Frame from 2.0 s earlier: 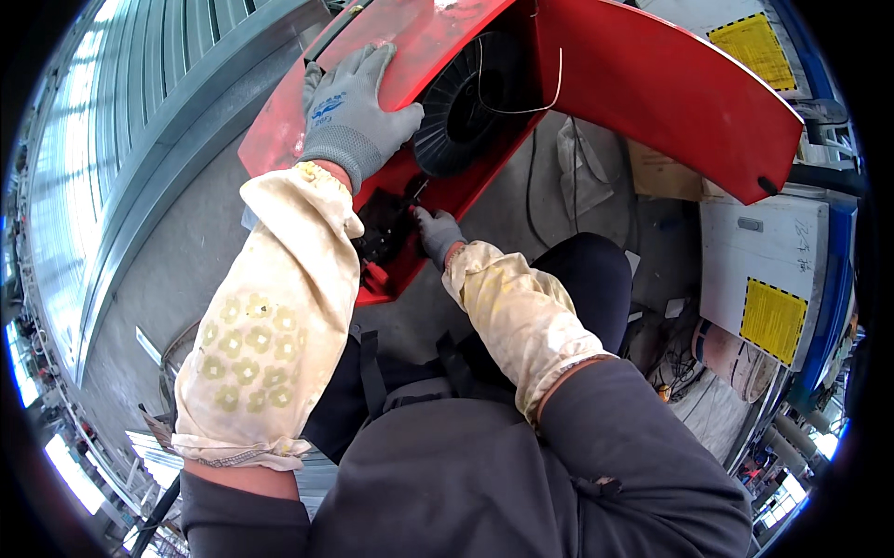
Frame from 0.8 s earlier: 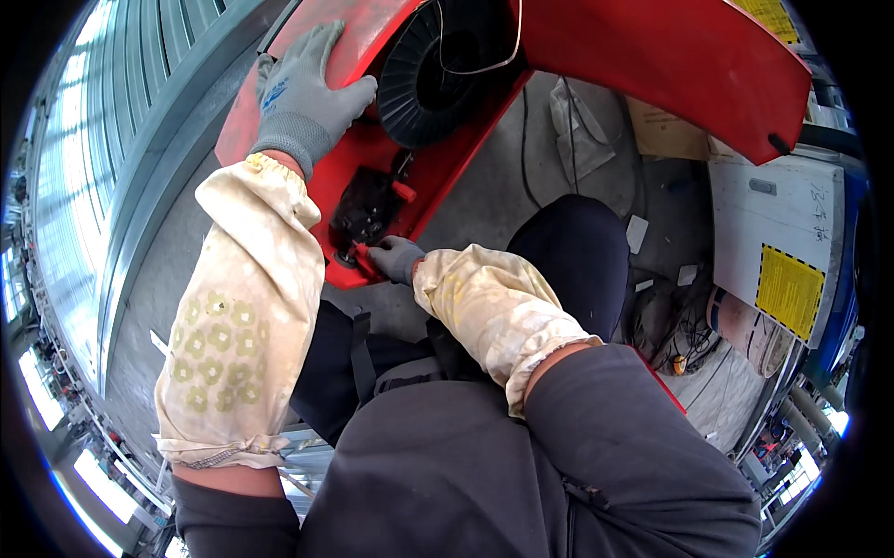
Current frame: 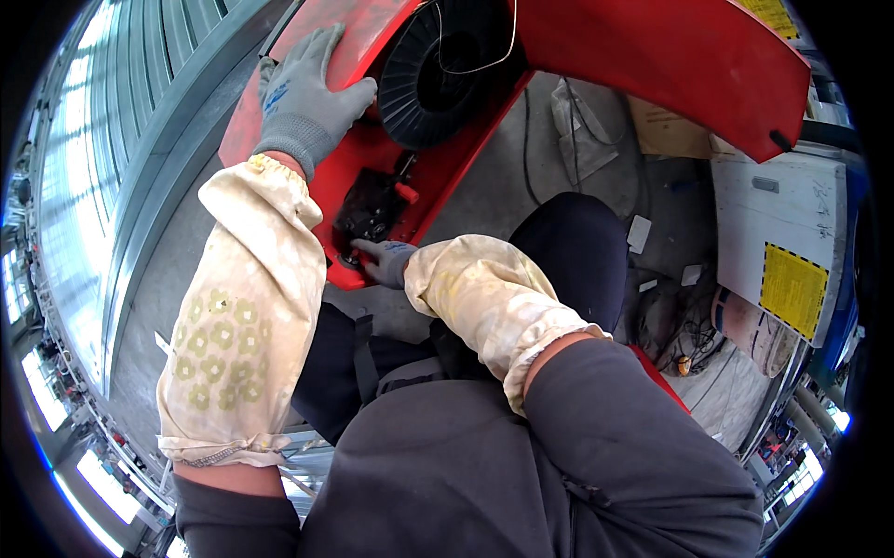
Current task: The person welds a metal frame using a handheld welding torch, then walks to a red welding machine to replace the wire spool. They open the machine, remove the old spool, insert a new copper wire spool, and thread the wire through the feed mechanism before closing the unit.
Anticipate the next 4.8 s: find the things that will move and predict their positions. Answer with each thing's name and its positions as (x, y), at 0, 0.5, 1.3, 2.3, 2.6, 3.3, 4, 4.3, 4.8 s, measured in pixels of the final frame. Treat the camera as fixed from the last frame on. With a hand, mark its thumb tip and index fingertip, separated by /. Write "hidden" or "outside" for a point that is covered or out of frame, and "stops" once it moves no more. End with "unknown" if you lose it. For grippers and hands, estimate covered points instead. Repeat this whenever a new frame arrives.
left hand: (365, 82)/(335, 30) (367, 85)/(338, 33) (645, 422)/(631, 331) (460, 104)/(388, 121) (838, 195)/(806, 171) unknown
right hand: (366, 267)/(356, 236) (374, 277)/(371, 264) (646, 386)/(567, 385) (693, 493)/(675, 488) (671, 498)/(653, 491) (645, 509)/(631, 504) (730, 466)/(709, 457) (753, 447)/(731, 438) (772, 445)/(751, 438)

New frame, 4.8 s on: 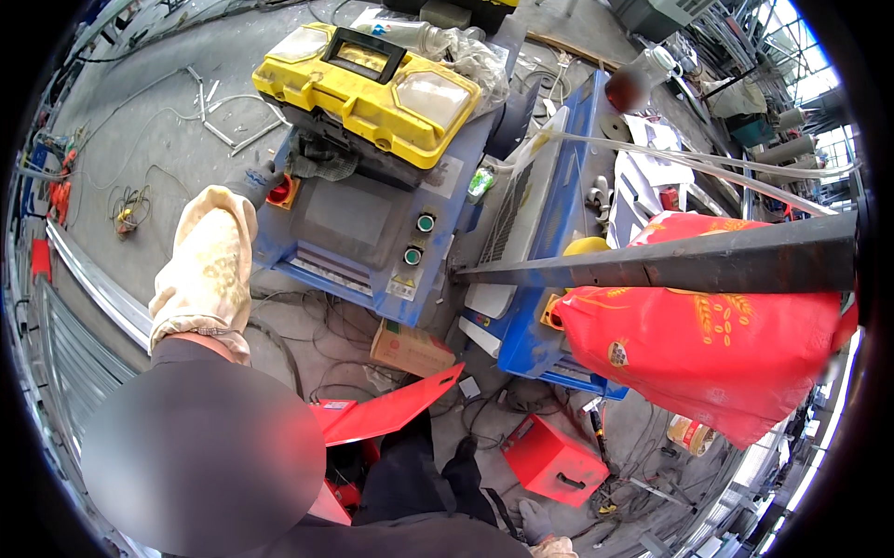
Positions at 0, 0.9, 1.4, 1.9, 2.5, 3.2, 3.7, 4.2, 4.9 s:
dark gray rag: (321, 159) (321, 159) (321, 159) (321, 159) (363, 186) (315, 170) (326, 244) (379, 307) outside
red rotary power switch: (281, 188) (286, 209) stops
left hand: (268, 184)/(275, 179) (252, 209)/(249, 219) (268, 232)/(264, 240) (375, 245)/(343, 215) (421, 247)/(405, 210) (358, 193)/(338, 167) (341, 275)/(331, 242) (351, 297)/(363, 289) outside
right hand: (525, 505)/(517, 502) (415, 304)/(412, 307) (442, 310)/(437, 309) (458, 401)/(452, 395) (473, 454)/(478, 442) (479, 466)/(488, 454) (480, 461)/(487, 449) (482, 463)/(489, 450) (494, 462)/(504, 450)

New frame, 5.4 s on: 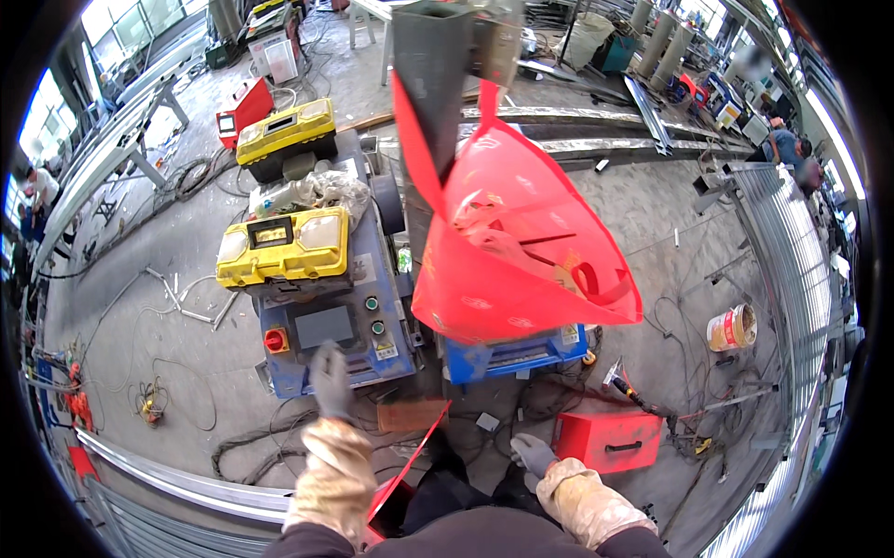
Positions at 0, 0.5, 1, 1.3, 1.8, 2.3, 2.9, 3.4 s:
left hand: (341, 352)/(339, 343) (451, 445)/(440, 430) (479, 506)/(467, 497) (510, 488)/(501, 481) (462, 533)/(451, 528) outside outside outside
right hand: (516, 439)/(512, 438) (542, 409)/(515, 410) (637, 440)/(628, 445) (637, 454)/(630, 456) (649, 457)/(644, 459) (606, 453)/(607, 457) (580, 434)/(575, 432) (509, 507)/(506, 503)

